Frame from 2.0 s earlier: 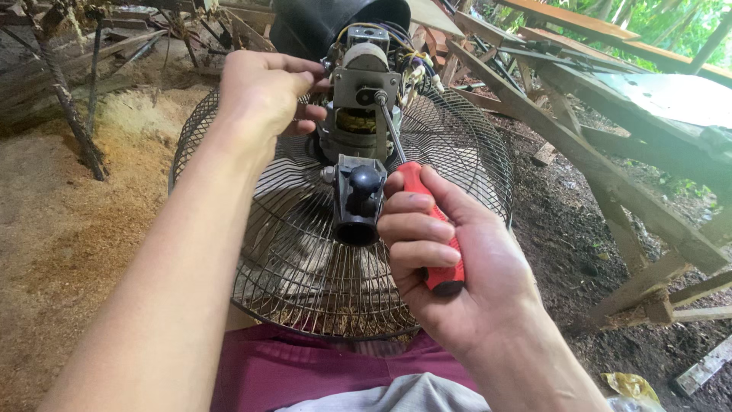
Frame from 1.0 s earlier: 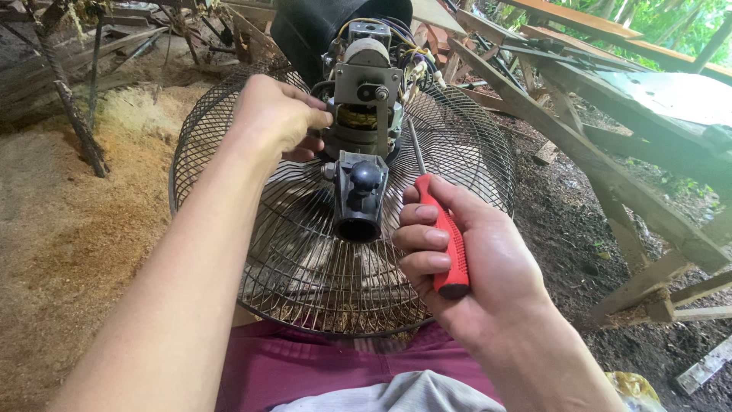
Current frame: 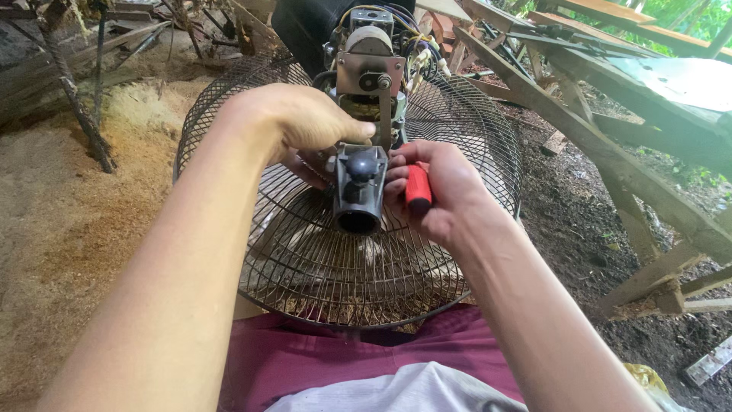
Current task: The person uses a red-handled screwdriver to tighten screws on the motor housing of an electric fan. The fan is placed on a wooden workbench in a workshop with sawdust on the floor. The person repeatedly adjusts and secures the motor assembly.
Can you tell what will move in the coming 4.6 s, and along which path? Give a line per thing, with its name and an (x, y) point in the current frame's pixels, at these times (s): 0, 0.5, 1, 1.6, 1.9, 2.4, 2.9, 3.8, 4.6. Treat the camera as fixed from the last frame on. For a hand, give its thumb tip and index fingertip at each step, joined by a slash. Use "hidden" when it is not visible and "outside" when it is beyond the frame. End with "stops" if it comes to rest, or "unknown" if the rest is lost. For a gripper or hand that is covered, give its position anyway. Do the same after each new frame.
red-handled screwdriver: (416, 181) (411, 182) (413, 190) (410, 196) (406, 204) (398, 209) (420, 202) (428, 188) (430, 187)
left hand: (379, 126)/(367, 159) (384, 159)/(369, 161) (402, 168)/(371, 171) (340, 135)/(329, 164) (332, 137)/(329, 173) (339, 142)/(338, 169) (320, 121)/(321, 145) (370, 186)/(360, 159) (361, 139)/(354, 138)
right hand: (399, 151)/(400, 154) (393, 150)/(398, 154) (401, 157)/(395, 165) (388, 163)/(387, 170) (397, 163)/(390, 174) (395, 154)/(368, 154) (413, 161)/(401, 173) (415, 143)/(395, 150) (419, 146)/(397, 152)

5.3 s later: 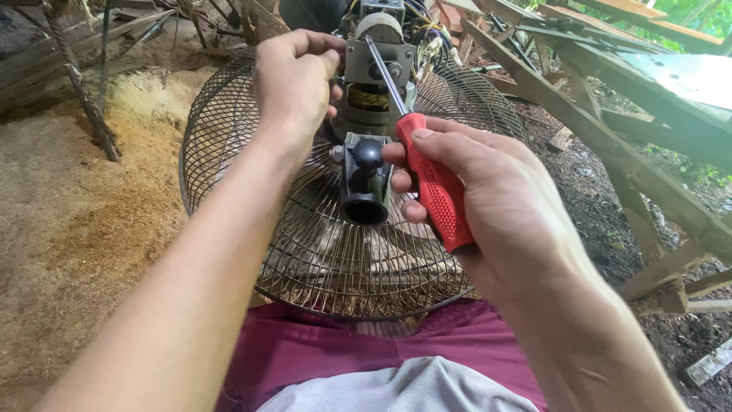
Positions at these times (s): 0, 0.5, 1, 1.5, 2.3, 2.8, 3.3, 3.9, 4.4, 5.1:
red-handled screwdriver: (426, 160) (423, 162) (424, 144) (403, 135) (370, 139) (359, 154) (344, 145) (347, 131) (347, 138) (341, 108)
left hand: (335, 52)/(346, 48) (353, 53)/(353, 46) (352, 52)/(349, 41) (347, 51)/(351, 43) (345, 42)/(352, 37) (358, 54)/(374, 79) (350, 45)/(377, 57) (349, 49)/(366, 53) (348, 51)/(366, 60) (348, 41)/(383, 57)
right hand: (431, 130)/(402, 123) (421, 133)/(403, 140) (449, 115)/(405, 121) (420, 107)/(367, 114) (389, 100)/(346, 106) (370, 107)/(342, 97) (382, 142)/(311, 155) (339, 147)/(330, 175) (318, 159)/(317, 202) (360, 89)/(369, 133)

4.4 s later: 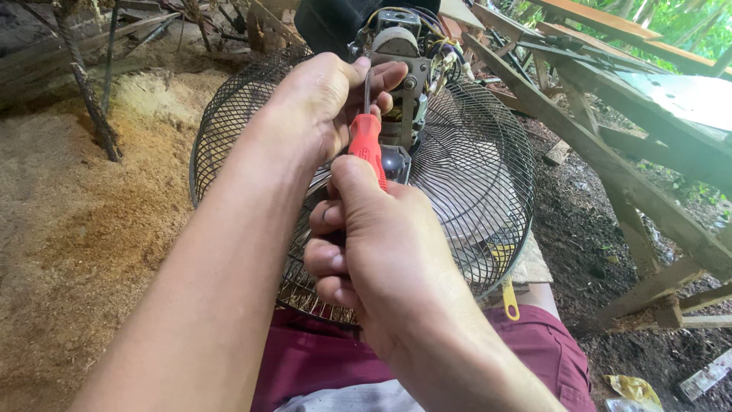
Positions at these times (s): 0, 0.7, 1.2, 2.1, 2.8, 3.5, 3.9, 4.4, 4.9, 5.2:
red-handled screwdriver: (366, 143) (365, 114) (366, 128) (370, 112) (365, 126) (366, 110) (365, 118) (363, 120) (364, 122) (353, 116)
left hand: (363, 58)/(381, 67) (364, 49)/(399, 66) (364, 53)/(382, 63) (362, 59)/(397, 73) (367, 53)/(402, 66) (356, 54)/(386, 64) (334, 59)/(364, 44) (336, 64)/(359, 50) (342, 77)/(363, 63) (341, 79)/(361, 65)
right hand: (337, 163)/(334, 206) (384, 96)/(393, 140) (340, 143)/(340, 156) (358, 105)/(363, 140) (335, 116)/(338, 141) (388, 87)/(386, 122) (381, 97)/(380, 132) (381, 103)/(377, 134) (383, 106)/(380, 138) (372, 108)/(370, 137)

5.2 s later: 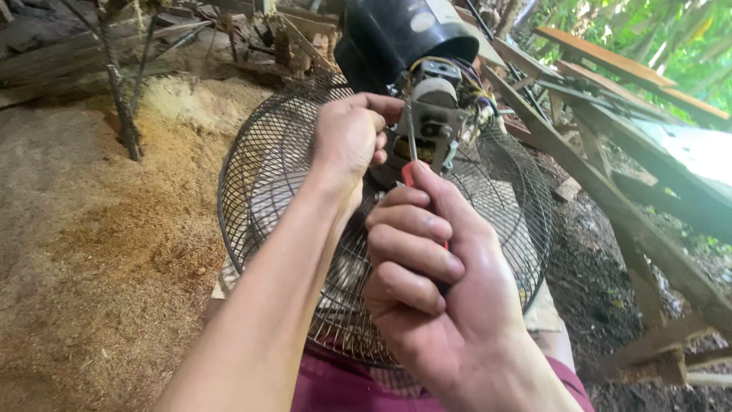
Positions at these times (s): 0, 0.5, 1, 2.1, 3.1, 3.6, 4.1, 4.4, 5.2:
red-handled screwdriver: (409, 175) (419, 165) (418, 164) (408, 197) (434, 195) (419, 205) (413, 190) (406, 189) (414, 182)
electric fan with wire cage: (391, 204) (396, 195) (403, 189) (403, 188) (382, 200) (394, 196) stops
left hand: (382, 121)/(403, 111) (379, 112)/(395, 103) (394, 108)/(399, 107) (391, 124)/(401, 110) (390, 111)/(400, 101) (401, 113)/(398, 135) (409, 103)/(425, 127) (399, 103)/(421, 121) (391, 107)/(413, 119)
right hand: (427, 167)/(427, 199) (417, 160)/(418, 193) (409, 162)/(417, 193) (385, 202)/(384, 241) (436, 171)/(422, 199) (427, 167)/(388, 189) (434, 178)/(438, 211) (392, 189)/(399, 224) (435, 166)/(433, 212)

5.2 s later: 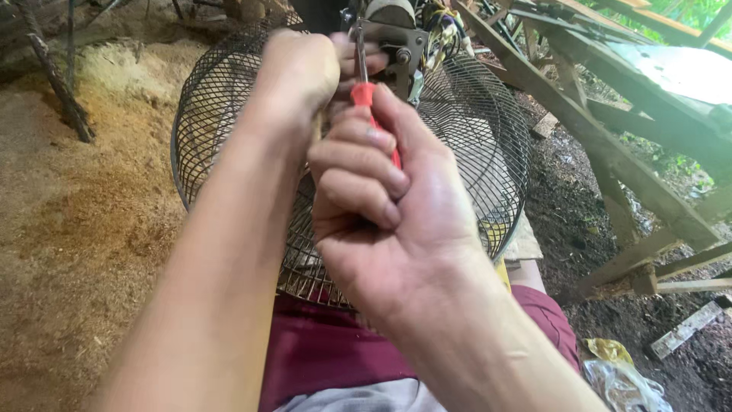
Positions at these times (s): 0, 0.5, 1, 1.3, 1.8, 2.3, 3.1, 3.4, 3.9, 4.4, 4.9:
red-handled screwdriver: (364, 101) (382, 99) (370, 115) (353, 140) (346, 143) (352, 140) (335, 125) (333, 135) (337, 137) (348, 136) (350, 135)
electric fan with wire cage: (359, 137) (355, 142) (353, 138) (356, 143) (358, 141) (354, 147) stops
left hand: (341, 36)/(368, 48) (345, 51)/(354, 23) (333, 42)/(355, 15) (360, 37)/(364, 17) (351, 37)/(355, 22) (345, 44)/(350, 27) (341, 41)/(351, 39) (344, 42)/(353, 38) (343, 44)/(353, 35) (345, 50)/(351, 39) (342, 46)/(358, 35)
right hand: (386, 81)/(386, 130) (408, 87)/(410, 116) (371, 89)/(353, 126) (368, 122)/(339, 158) (361, 134)/(332, 145) (383, 147)/(325, 156) (377, 136)/(335, 146) (378, 127)/(302, 142) (392, 140)/(318, 167) (400, 142)/(319, 165) (400, 168)/(329, 167)

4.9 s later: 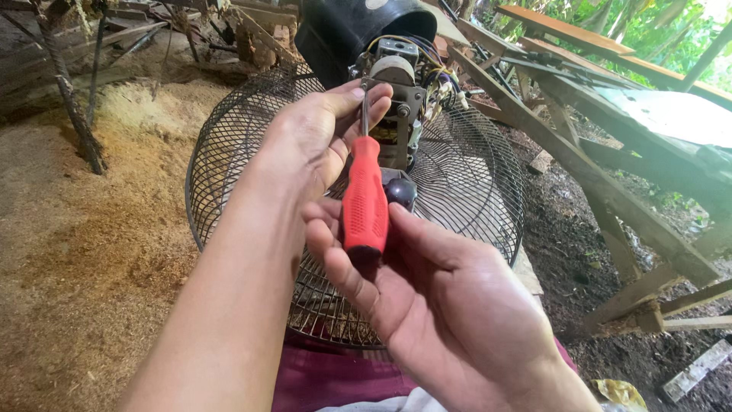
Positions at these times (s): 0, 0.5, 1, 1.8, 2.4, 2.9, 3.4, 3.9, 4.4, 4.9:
red-handled screwdriver: (365, 179) (370, 185) (370, 184) (365, 179) (367, 177) (374, 172) (374, 191) (367, 189) stops
left hand: (355, 93)/(370, 83) (361, 91)/(371, 81) (360, 91)/(368, 81) (358, 89)/(368, 83) (358, 87)/(372, 82) (366, 84)/(377, 83) (365, 90)/(376, 82) (364, 90)/(375, 83) (360, 89)/(373, 82) (365, 82)/(376, 74)
right hand: (410, 209)/(344, 206) (416, 206)/(351, 204) (411, 196)/(353, 204) (411, 202)/(350, 206) (404, 182)/(348, 191) (411, 160)/(355, 178) (415, 194)/(347, 212) (387, 259)/(392, 240) (383, 250)/(388, 228) (396, 248)/(398, 225)

